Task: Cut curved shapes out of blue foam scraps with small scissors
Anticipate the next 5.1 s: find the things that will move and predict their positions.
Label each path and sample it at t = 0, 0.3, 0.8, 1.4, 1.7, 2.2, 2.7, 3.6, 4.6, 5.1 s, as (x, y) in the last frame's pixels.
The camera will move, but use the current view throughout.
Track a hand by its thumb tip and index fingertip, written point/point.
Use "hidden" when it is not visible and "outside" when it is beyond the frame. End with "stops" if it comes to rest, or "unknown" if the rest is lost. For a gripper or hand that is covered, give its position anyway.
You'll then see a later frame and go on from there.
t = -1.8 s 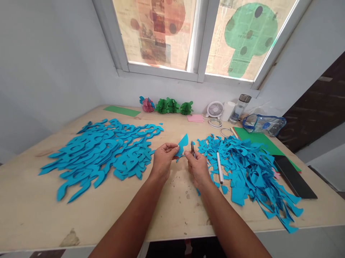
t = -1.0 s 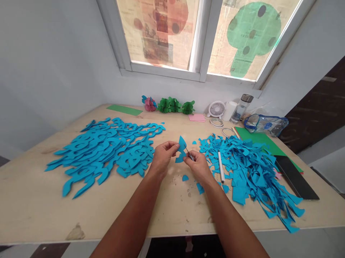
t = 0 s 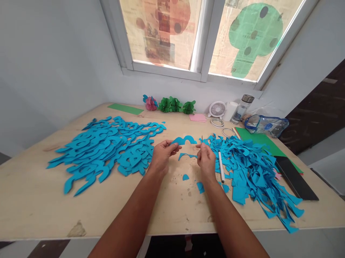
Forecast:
small black scissors: (202, 145) (187, 153) (187, 155) (188, 155) (188, 155) (187, 155) (187, 155) (187, 150) stops
right hand: (200, 144)/(195, 149) (189, 146)/(184, 157) stops

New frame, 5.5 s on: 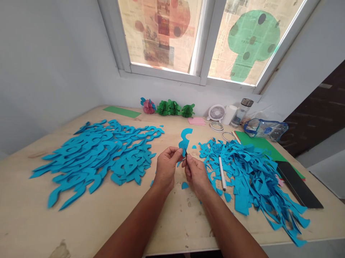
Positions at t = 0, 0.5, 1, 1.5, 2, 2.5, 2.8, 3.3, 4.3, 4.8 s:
small black scissors: (187, 159) (187, 160) (186, 161) (186, 161) (186, 161) (187, 160) (187, 160) (187, 160) (197, 155) (198, 155)
curved blue foam cutout: (184, 143) (184, 143) (182, 144) (183, 145) (183, 146) (184, 145) (184, 145) (184, 145) (187, 151) (178, 148)
right hand: (187, 155)/(183, 167) (187, 155)/(183, 167) (185, 155)/(183, 168) (186, 155)/(184, 168) (186, 155)/(184, 168) (187, 154)/(184, 168) (188, 154)/(184, 168) (187, 154)/(186, 168) (188, 156)/(191, 160) (190, 158)/(191, 160)

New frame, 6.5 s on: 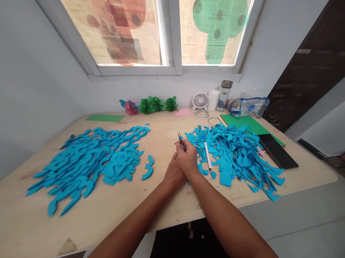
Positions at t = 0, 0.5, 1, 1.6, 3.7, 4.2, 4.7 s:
small black scissors: (182, 143) (183, 141) (256, 140) (234, 145) hidden hidden hidden
blue foam strip: (225, 176) (225, 176) (227, 168) (201, 148) hidden (174, 159) (174, 159)
blue foam strip: hidden hidden hidden hidden (205, 151) (205, 150) (191, 145)
right hand: (178, 144)/(175, 147) (178, 141)/(175, 143) (244, 141)/(240, 142) (224, 146)/(221, 148) unknown

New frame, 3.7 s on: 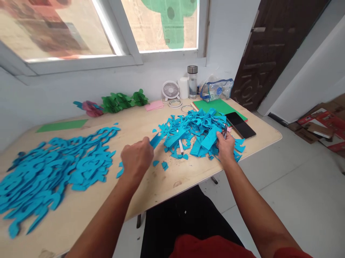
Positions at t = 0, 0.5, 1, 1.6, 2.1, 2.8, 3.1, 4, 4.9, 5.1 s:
small black scissors: hidden hidden hidden (227, 125) (223, 126) (234, 126) (233, 125) (232, 124) (236, 122) (236, 120)
blue foam strip: (156, 141) hidden hidden (142, 151) stops
blue foam strip: (175, 138) (176, 137) (157, 135) (148, 152) (148, 152) (148, 152) (148, 152) hidden hidden hidden
blue foam strip: (197, 145) (197, 145) (197, 145) (197, 145) (167, 141) (149, 152) (149, 152) hidden hidden hidden
blue foam rectangle: hidden hidden hidden (212, 132) (210, 129) (222, 127) (221, 126) (221, 126) (226, 123) (226, 123)
left hand: (149, 147)/(149, 147) (167, 146)/(167, 147) (148, 140)/(150, 144) (192, 156)/(192, 155) (152, 147)/(154, 152) (193, 156)/(195, 159) (179, 152)/(179, 157) (145, 153)/(141, 160) (199, 138)/(207, 132) (187, 141)/(195, 135)

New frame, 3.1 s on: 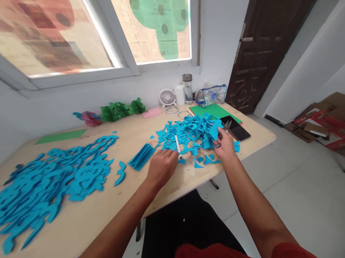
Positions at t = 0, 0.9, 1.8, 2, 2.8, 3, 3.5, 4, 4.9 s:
small black scissors: (226, 128) (225, 127) (229, 125) (229, 124) (233, 121) (236, 118) (240, 127) (250, 133) (245, 133)
blue foam rectangle: (216, 130) (215, 130) (220, 127) (220, 126) (224, 127) (225, 125) (230, 133) (238, 138) (234, 138)
left hand: (175, 157)/(176, 162) (141, 159)/(138, 166) (195, 142)/(203, 136) (184, 145)/(192, 140) (204, 120)/(202, 121) (200, 113)/(201, 116) (184, 123)/(186, 123) (196, 138)/(200, 138) unknown
right hand: (216, 127)/(223, 134) (215, 126)/(222, 133) (221, 122)/(227, 130) (221, 121)/(227, 130) (225, 120)/(230, 128) (226, 118)/(231, 126) (231, 126)/(237, 135) (239, 131)/(246, 140) (236, 131)/(243, 141)

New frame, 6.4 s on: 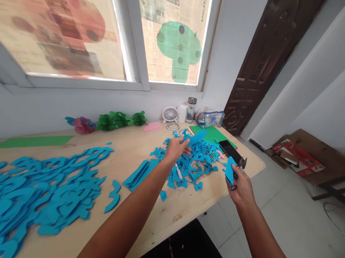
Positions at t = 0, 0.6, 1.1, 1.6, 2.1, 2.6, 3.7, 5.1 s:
small black scissors: (241, 166) (238, 177) (210, 175) (182, 173) (175, 170) (194, 175) (161, 159) (151, 172)
blue foam rectangle: (230, 171) (228, 182) (198, 186) (169, 190) (165, 186) (170, 186) (140, 160) (128, 163)
blue foam rectangle: (196, 138) (197, 126) (170, 176) (159, 191) (154, 188) (159, 187) (137, 177) (136, 179)
left hand: (191, 141)/(189, 146) (191, 147)/(196, 132) (170, 164)/(167, 163) (168, 173)/(169, 171) (165, 176)/(165, 170) (168, 176)/(166, 171) (142, 162)/(140, 161) (142, 161)/(139, 167)
right hand: (230, 163)/(238, 173) (227, 174)/(237, 185) (200, 176)/(209, 183) (174, 176)/(177, 181) (172, 169)/(171, 175) (188, 175)/(187, 180) (153, 161)/(155, 166) (151, 164)/(148, 176)

